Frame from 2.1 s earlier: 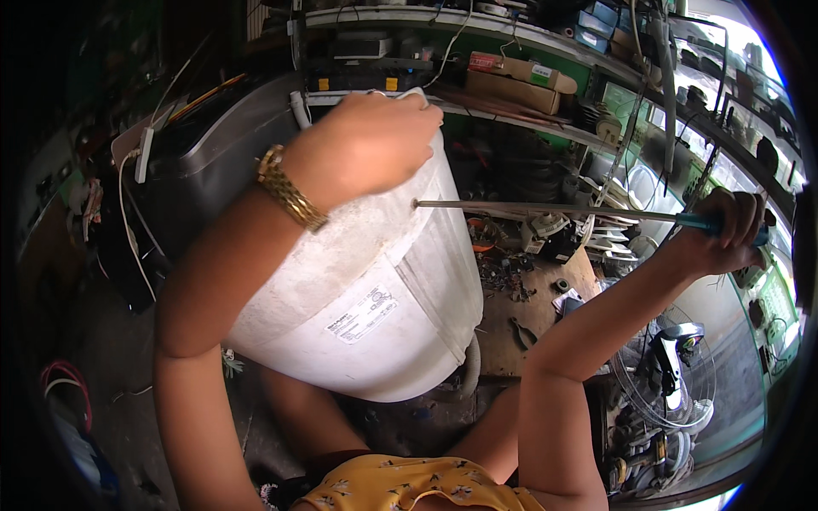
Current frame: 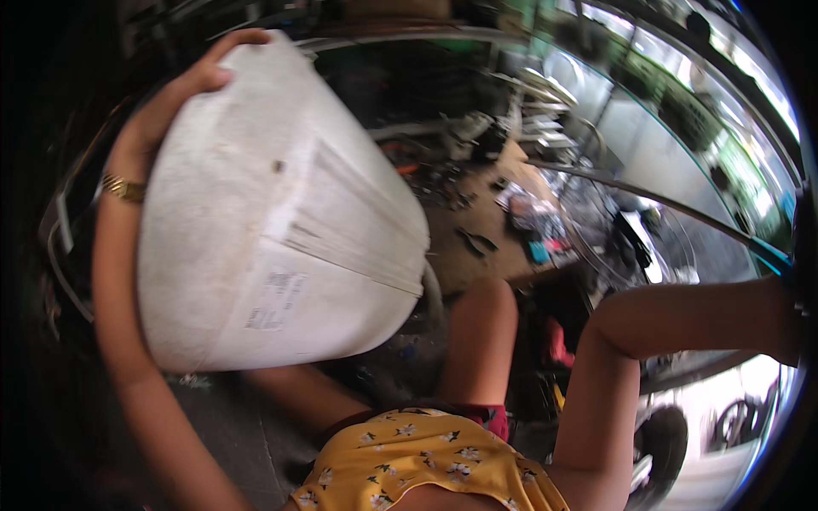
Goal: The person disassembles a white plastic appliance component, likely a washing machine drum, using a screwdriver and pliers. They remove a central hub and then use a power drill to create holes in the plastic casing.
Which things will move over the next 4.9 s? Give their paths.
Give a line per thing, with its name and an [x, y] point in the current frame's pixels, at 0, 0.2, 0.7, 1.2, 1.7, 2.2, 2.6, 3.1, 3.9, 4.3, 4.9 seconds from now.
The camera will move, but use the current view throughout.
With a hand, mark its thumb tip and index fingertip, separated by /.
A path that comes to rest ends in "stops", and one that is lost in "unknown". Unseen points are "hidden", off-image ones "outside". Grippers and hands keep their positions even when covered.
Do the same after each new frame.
white plastic washing machine tub: [279, 230] [298, 232] [316, 220] [305, 221] [280, 230] [272, 245] [270, 242] [264, 247] stops
red power drill: [556, 342] [556, 342] [556, 342] [556, 348] [626, 331] [515, 285] [493, 250] [469, 226] [484, 207] [485, 202] [483, 198]
left hand: [240, 77]/[283, 42] [248, 59]/[288, 31] [241, 50]/[283, 24] [259, 62]/[291, 37] [259, 67]/[297, 39] [261, 71]/[296, 36] [264, 71]/[297, 36] [254, 87]/[292, 43] stops

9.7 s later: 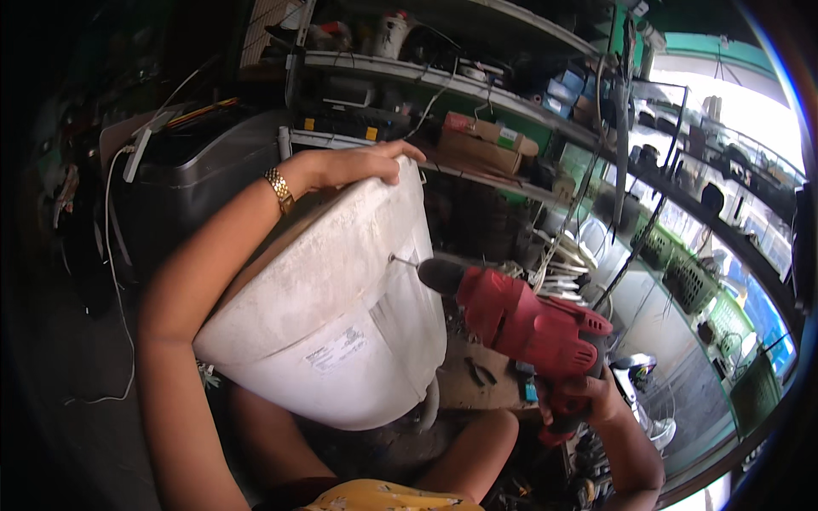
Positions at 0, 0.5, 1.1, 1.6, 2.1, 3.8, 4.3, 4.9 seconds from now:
white plastic washing machine tub: [341, 304] hidden hidden hidden hidden [358, 277] [356, 282] [363, 284]
long screwdriver with teal handle: hidden hidden [453, 500] [453, 500] hidden [552, 294] [558, 278] [563, 277]
red power drill: [528, 327] [590, 440] [525, 488] [513, 476] [513, 476] hidden hidden hidden
right hand: [571, 387]/[547, 368] [572, 503]/[585, 461] outside/[522, 495] [460, 465]/[465, 456] [475, 444]/[481, 437] [722, 266]/[716, 269] [721, 301]/[714, 316] [735, 307]/[726, 275]

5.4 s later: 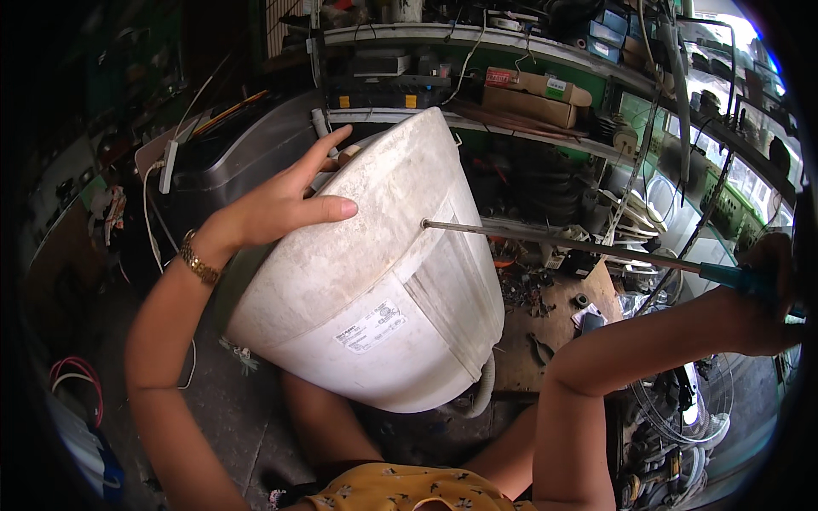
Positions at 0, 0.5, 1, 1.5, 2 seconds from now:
long screwdriver with teal handle: [626, 254] [619, 248] [619, 238] [636, 202] [640, 194]
left hand: [352, 211]/[343, 136] [316, 353]/[280, 257] [304, 343]/[245, 244] [298, 317]/[246, 253] [299, 320]/[251, 273]

